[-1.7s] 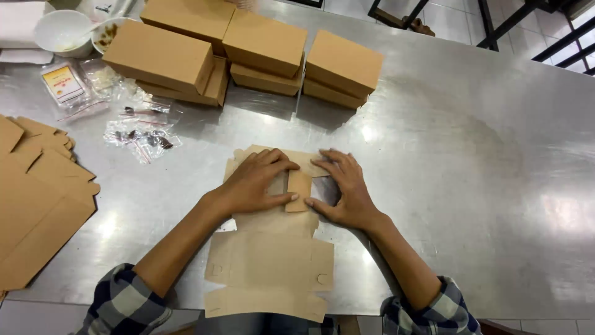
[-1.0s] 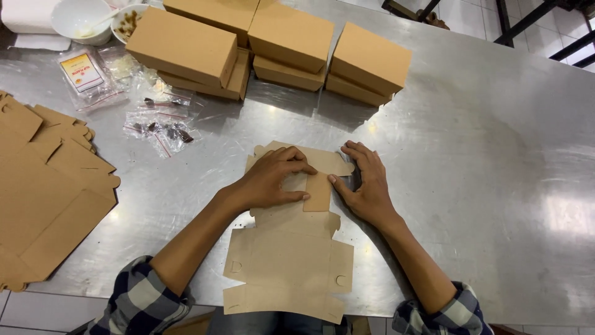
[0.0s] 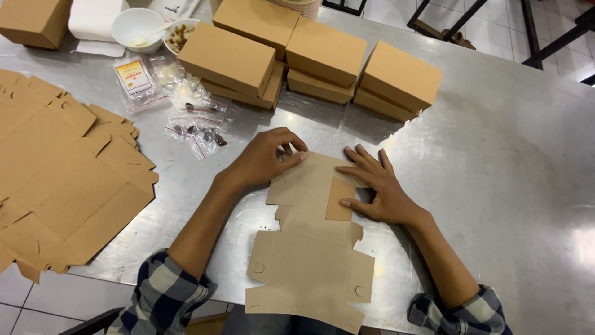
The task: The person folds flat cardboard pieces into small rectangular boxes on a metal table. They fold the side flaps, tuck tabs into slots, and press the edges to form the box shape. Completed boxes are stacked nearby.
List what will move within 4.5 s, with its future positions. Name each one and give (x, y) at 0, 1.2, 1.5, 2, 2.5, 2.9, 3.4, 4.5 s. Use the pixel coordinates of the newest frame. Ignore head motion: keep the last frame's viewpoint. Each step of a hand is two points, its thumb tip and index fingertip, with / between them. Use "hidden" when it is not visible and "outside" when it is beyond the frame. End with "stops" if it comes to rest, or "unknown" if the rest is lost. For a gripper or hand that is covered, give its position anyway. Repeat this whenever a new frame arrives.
left hand: (303, 160)/(306, 151) (298, 181)/(300, 151) (299, 175)/(302, 150) (297, 191)/(303, 147) (296, 203)/(304, 141) (297, 193)/(303, 142) (296, 176)/(302, 142) (312, 207)/(306, 140)
right hand: (339, 205)/(336, 170) (354, 187)/(333, 174) (353, 189)/(321, 179) (351, 193)/(321, 182) (352, 192)/(322, 181) (352, 193)/(323, 180) (354, 193)/(323, 180) (339, 200)/(334, 189)

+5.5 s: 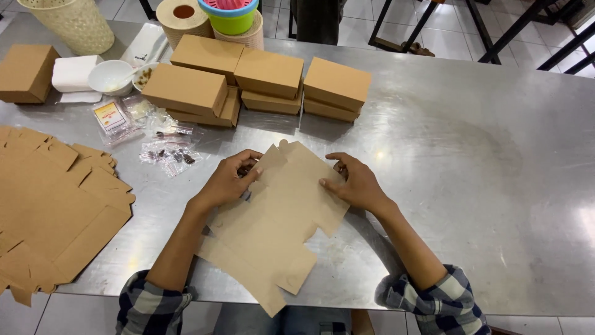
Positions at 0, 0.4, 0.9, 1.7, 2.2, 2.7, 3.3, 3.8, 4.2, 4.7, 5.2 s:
flat die-cut cardboard box blank: (269, 222) (258, 210) (247, 205) stops
left hand: (258, 171)/(267, 161) (253, 161)/(259, 147) (291, 230)/(281, 165) (292, 237)/(295, 170) (288, 242)/(294, 175) (293, 219)/(296, 174) (291, 234)/(289, 164) (290, 239)/(293, 175) stops
right hand: (325, 183)/(328, 160) (319, 186)/(319, 180) (310, 206)/(315, 203) (297, 212)/(300, 207) (295, 231)/(303, 157) (298, 200)/(305, 156) (301, 185)/(306, 155) (295, 220)/(303, 156) (294, 229)/(303, 157) (296, 196)/(306, 155) (302, 177)/(310, 157)

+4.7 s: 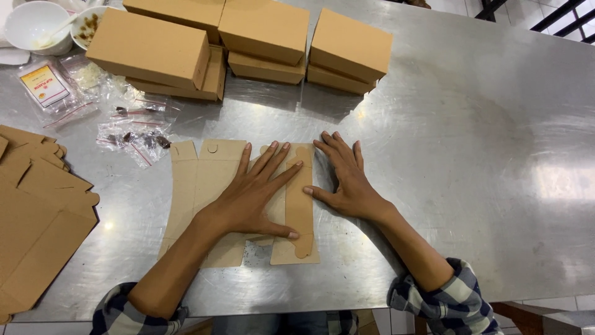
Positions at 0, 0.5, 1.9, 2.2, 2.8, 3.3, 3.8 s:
right hand: (303, 191)/(313, 142) (309, 169)/(317, 144) (302, 217)/(320, 137) (304, 192)/(320, 137) (309, 171)/(323, 136) (304, 204)/(317, 139) (303, 233)/(314, 140)

